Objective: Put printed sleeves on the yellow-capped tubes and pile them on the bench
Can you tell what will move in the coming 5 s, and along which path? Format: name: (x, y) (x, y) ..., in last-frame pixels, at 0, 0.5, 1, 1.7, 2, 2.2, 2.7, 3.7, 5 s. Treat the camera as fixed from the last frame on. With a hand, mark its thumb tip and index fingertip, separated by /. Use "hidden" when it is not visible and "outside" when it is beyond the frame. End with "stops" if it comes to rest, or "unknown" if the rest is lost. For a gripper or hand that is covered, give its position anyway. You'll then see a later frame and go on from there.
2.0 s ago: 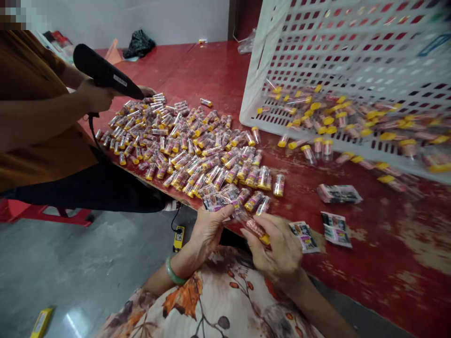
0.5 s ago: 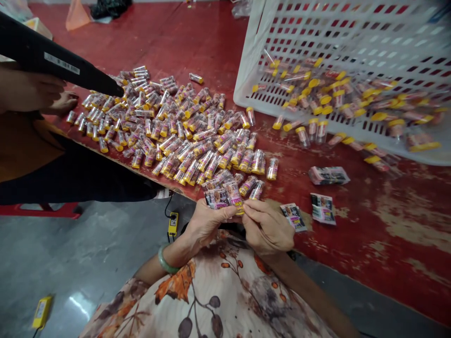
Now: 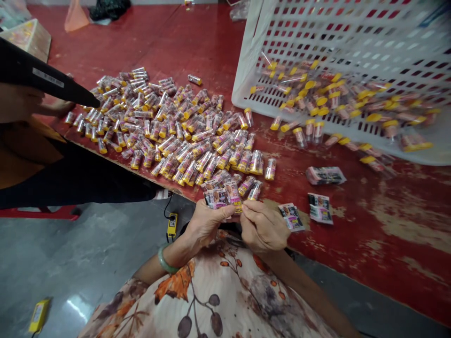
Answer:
stack of printed sleeves: (216, 197) (199, 186) (148, 160) (128, 142) (119, 142) (117, 142) (123, 142) (165, 168) (224, 180)
yellow-capped clear tube: (233, 195) (216, 187) (163, 150) (137, 129) (127, 129) (124, 129) (131, 127) (256, 159) (273, 167)
left hand: (238, 207)/(233, 196) (215, 191)/(217, 184) (162, 158)/(166, 153) (138, 133)/(141, 135) (130, 132)/(137, 136) (129, 132)/(132, 134) (135, 137)/(134, 137) (171, 160)/(179, 161) (241, 181)/(230, 174)
right hand: (241, 211)/(236, 212) (220, 177)/(217, 163) (164, 137)/(168, 132) (138, 115)/(144, 113) (127, 116)/(133, 115) (123, 115)/(130, 115) (129, 113)/(136, 109) (257, 146)/(258, 144) (338, 138)/(336, 138)

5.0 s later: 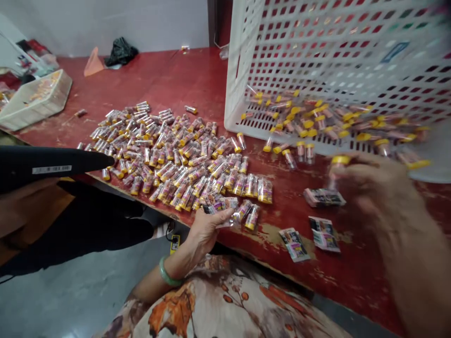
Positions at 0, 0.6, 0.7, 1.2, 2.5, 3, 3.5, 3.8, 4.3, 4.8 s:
yellow-capped clear tube: (336, 173) (260, 233) (264, 229) (271, 242) (254, 241) (248, 239) (244, 235) (247, 239) (249, 238) (244, 233)
left hand: (234, 209)/(225, 200) (237, 213)/(231, 202) (232, 211)/(226, 198) (233, 209)/(228, 199) (226, 206)/(223, 198) (226, 207)/(222, 199) (232, 216)/(228, 210) (230, 210)/(226, 207) (231, 212)/(228, 207) (238, 221)/(232, 214)
right hand: (327, 164)/(325, 163) (252, 216)/(251, 217) (263, 219)/(258, 216) (274, 248)/(273, 239) (253, 245)/(259, 242) (247, 246)/(249, 242) (243, 245)/(244, 246) (248, 247)/(247, 247) (251, 248)/(252, 244) (244, 246)/(247, 244)

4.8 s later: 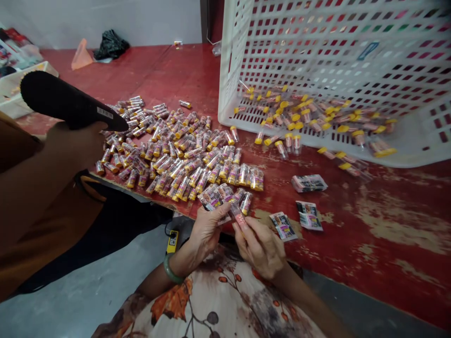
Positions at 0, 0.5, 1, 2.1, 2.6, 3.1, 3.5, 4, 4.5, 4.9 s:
stack of printed sleeves: (212, 199) (212, 199) (212, 200) (221, 209) (224, 211) (221, 209) (225, 221) (223, 218) stops
yellow-capped clear tube: (237, 215) (240, 215) (235, 212) (234, 210) (238, 212) (237, 209) (241, 227) stops
left hand: (232, 203)/(227, 199) (230, 201)/(223, 189) (231, 205)/(226, 198) (243, 218)/(237, 212) (243, 220)/(241, 212) (237, 214)/(237, 208) (241, 232)/(244, 225) (239, 229)/(240, 221) stops
right hand: (237, 227)/(240, 223) (241, 228)/(243, 225) (238, 226)/(239, 214) (250, 221)/(246, 223) (249, 227)/(245, 227) (247, 227)/(251, 208) (241, 240)/(243, 210) (243, 235)/(241, 207) (245, 234)/(241, 208) (243, 233)/(239, 210)

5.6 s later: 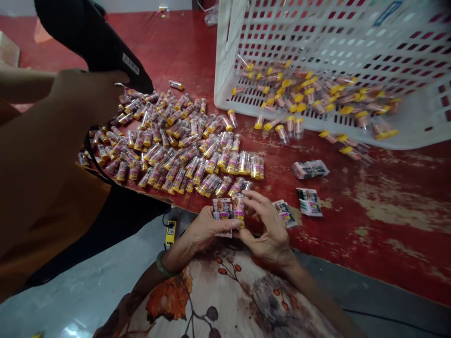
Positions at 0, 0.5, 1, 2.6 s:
stack of printed sleeves: (222, 210) (202, 210) (209, 204) hidden
yellow-capped clear tube: (239, 210) (233, 188) (228, 195) (248, 194)
left hand: (242, 222)/(240, 213) (214, 204)/(217, 205) (221, 200)/(222, 198) unknown
right hand: (244, 224)/(243, 201) (236, 198)/(235, 178) (234, 206)/(235, 183) (359, 152)/(355, 145)

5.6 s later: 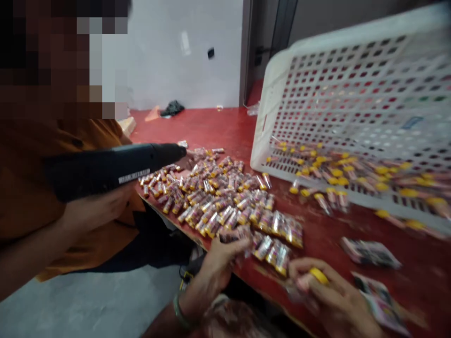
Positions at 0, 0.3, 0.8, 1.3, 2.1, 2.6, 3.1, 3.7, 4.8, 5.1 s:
stack of printed sleeves: (235, 236) (240, 238) (248, 245) (246, 249) (255, 256) (262, 264) (263, 263) (266, 266) (265, 272) (262, 270)
yellow-capped clear tube: hidden (311, 295) (308, 289) (305, 293) (280, 274) (287, 277) (284, 271) (289, 280) (286, 282) (283, 281)
left hand: (251, 243)/(242, 243) (255, 244)/(246, 242) (266, 250)/(255, 253) (267, 252)/(257, 254) (282, 270)/(271, 272) (291, 283)/(280, 282) (289, 276)/(282, 276) (292, 283)/(284, 289) (292, 295)/(284, 298) (290, 296)/(281, 294)

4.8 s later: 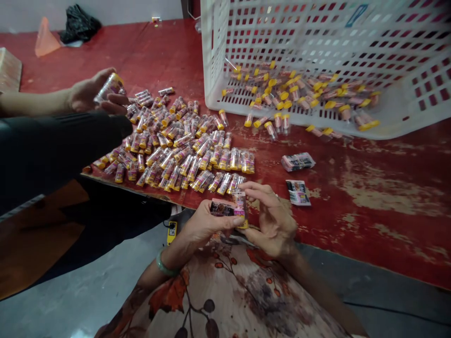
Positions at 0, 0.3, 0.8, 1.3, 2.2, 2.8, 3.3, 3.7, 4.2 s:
stack of printed sleeves: (222, 209) (220, 208) (210, 203) (177, 198) (159, 201) (158, 199) (152, 195) (189, 206) (234, 218)
yellow-capped clear tube: (240, 208) (238, 208) (227, 200) (212, 181) stops
left hand: (244, 220)/(239, 223) (243, 221)/(237, 220) (225, 209)/(223, 206) (188, 192)/(194, 196) (166, 194)/(177, 197) (167, 191)/(176, 194) (157, 184)/(170, 187) (197, 201)/(201, 197) (250, 215)/(247, 213)
right hand: (245, 223)/(247, 193) (243, 221)/(244, 194) (228, 209)/(221, 188) (211, 184)/(206, 168) (90, 83)/(97, 63) (104, 98)/(108, 88) (108, 100)/(109, 83) (254, 243)/(239, 231) (355, 191)/(348, 190)

